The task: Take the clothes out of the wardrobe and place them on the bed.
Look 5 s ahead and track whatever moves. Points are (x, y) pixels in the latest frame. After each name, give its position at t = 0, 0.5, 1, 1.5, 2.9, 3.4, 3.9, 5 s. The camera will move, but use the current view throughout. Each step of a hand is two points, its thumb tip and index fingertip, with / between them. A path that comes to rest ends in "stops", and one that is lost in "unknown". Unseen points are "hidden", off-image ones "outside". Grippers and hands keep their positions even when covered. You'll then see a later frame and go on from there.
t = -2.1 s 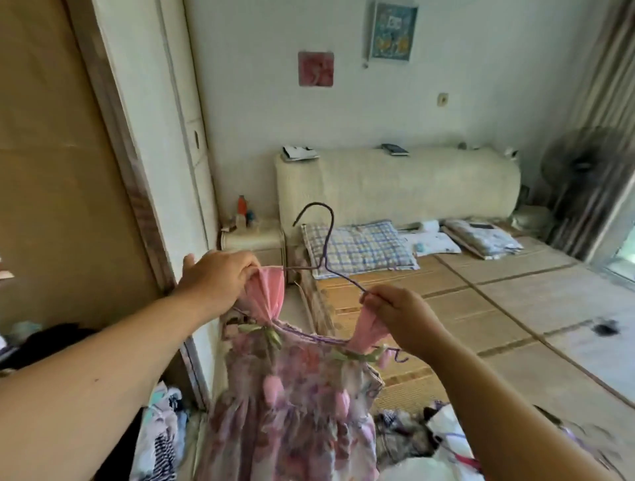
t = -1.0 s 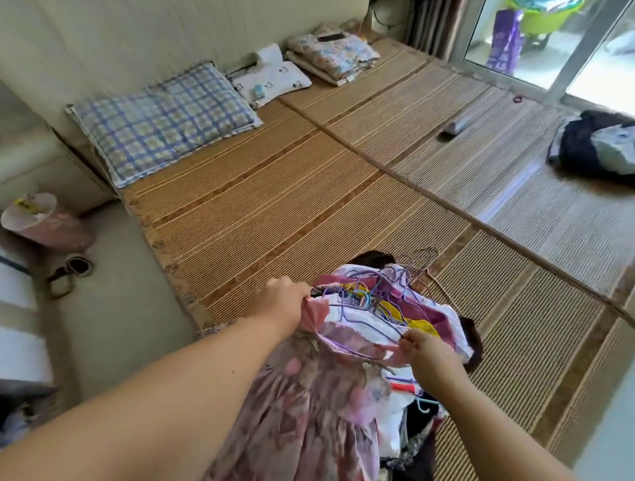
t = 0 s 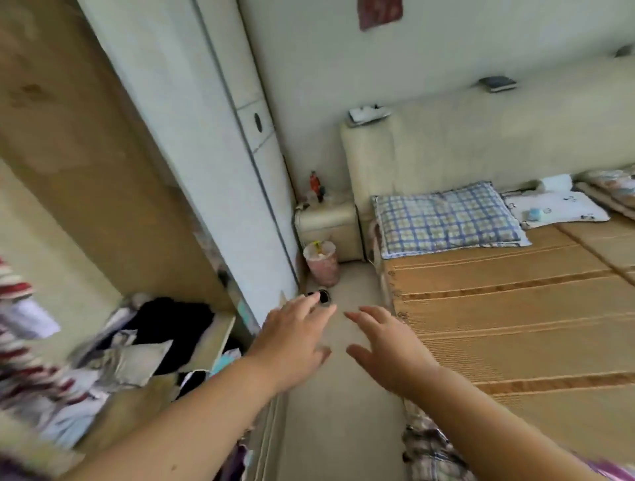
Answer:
white tank top on pink hanger: (25, 317) (25, 317) (25, 317) outside outside (170, 240) (233, 364) outside
left hand: (333, 343)/(335, 294) outside outside outside outside (60, 162)/(13, 123) (147, 242)/(138, 256) outside
right hand: (345, 343)/(342, 303) outside outside outside outside (154, 125)/(169, 140) (282, 238)/(278, 237) outside

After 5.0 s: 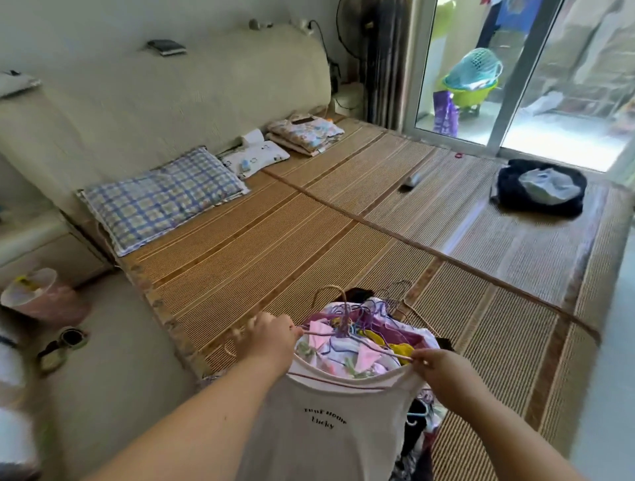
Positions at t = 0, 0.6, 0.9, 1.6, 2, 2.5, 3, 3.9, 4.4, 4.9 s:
white tank top on pink hanger: (327, 431) (287, 393) stops
left hand: (296, 322)/(287, 329) (254, 355)/(240, 330) (84, 380)/(78, 332) unknown
right hand: (413, 358)/(404, 354) (339, 343)/(332, 316) (138, 345)/(117, 309) unknown

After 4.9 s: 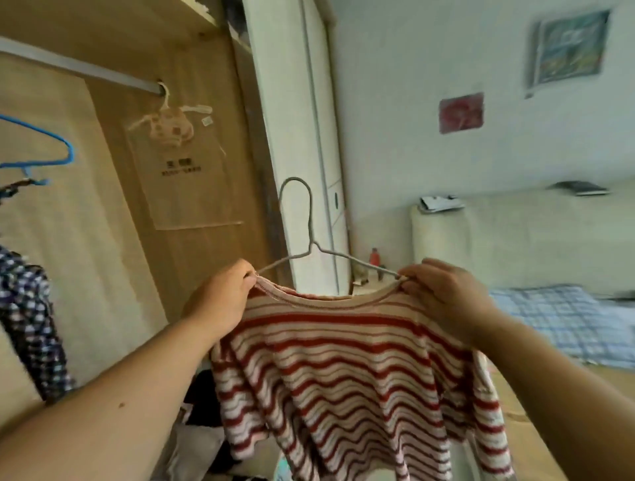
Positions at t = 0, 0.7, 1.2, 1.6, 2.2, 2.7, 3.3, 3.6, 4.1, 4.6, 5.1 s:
red striped shirt on white hanger: (352, 382) outside hidden outside outside stops
checkered camisole on blue hanger: (30, 317) (30, 317) (30, 317) (30, 317) (30, 317) (30, 317) (30, 317) (30, 317) (30, 317) outside (124, 312)
left hand: (252, 271)/(254, 280) outside outside outside outside outside/(450, 471) (89, 275)/(75, 196) outside outside outside outside

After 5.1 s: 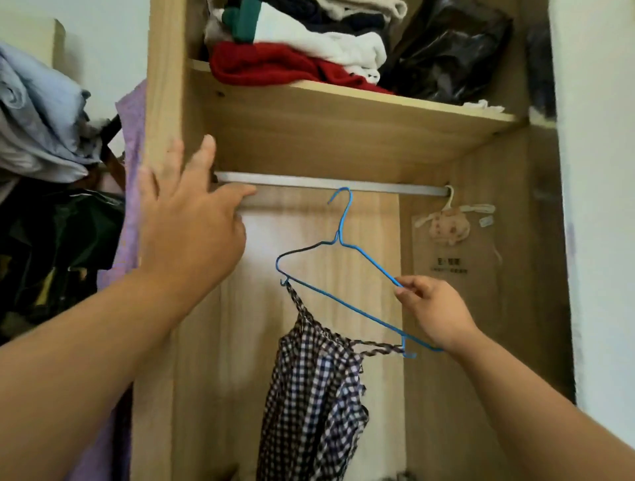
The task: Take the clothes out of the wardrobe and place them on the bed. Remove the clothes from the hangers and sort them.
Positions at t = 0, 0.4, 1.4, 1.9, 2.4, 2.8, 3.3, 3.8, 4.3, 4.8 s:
checkered camisole on blue hanger: (316, 407) outside hidden hidden hidden hidden hidden hidden hidden hidden
left hand: (225, 216)/(244, 189) (412, 410)/(403, 351) unknown
right hand: (396, 287)/(390, 283) (596, 468)/(589, 455) unknown

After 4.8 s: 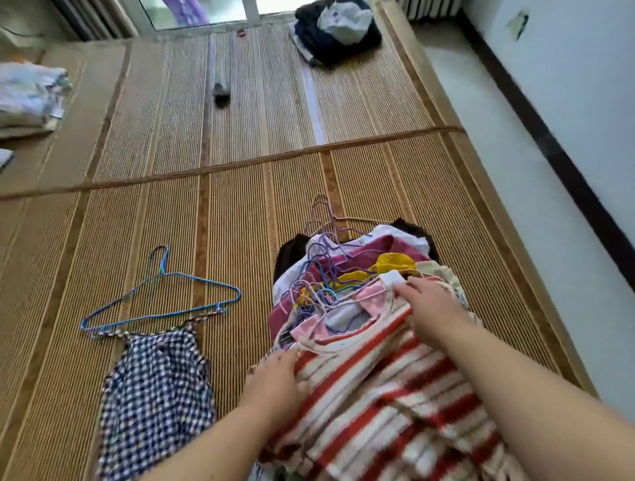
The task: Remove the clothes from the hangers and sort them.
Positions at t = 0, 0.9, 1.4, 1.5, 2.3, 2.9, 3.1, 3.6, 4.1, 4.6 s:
red striped shirt on white hanger: (387, 407) (388, 406) outside outside outside outside outside (11, 420) stops
left hand: (307, 379)/(298, 344) (277, 369)/(294, 380) outside unknown
right hand: (412, 308)/(391, 277) (456, 302)/(448, 312) (276, 448)/(241, 442) outside outside outside outside outside outside outside

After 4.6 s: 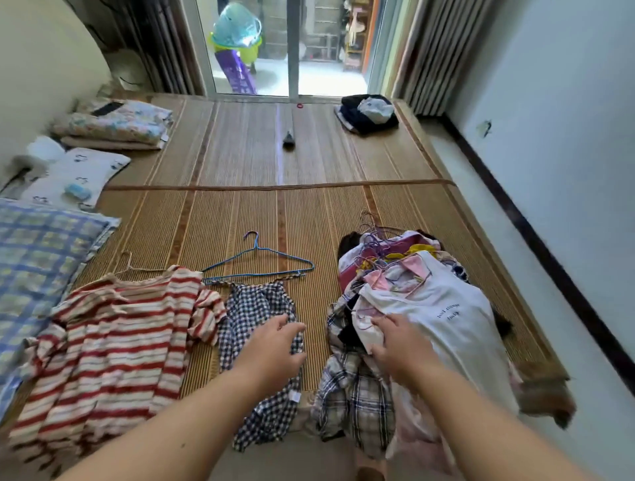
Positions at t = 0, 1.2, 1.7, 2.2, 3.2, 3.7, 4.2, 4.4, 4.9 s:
white tank top on pink hanger: (446, 332) (431, 310) (450, 307) (318, 340) outside outside outside stops
left hand: (308, 348)/(306, 317) (376, 291)/(363, 275) (364, 276)/(357, 273) (176, 328)/(183, 337) outside outside outside outside outside
right hand: (369, 342)/(369, 316) (419, 253)/(408, 246) (443, 253)/(444, 246) (295, 249)/(281, 244) outside outside outside outside outside

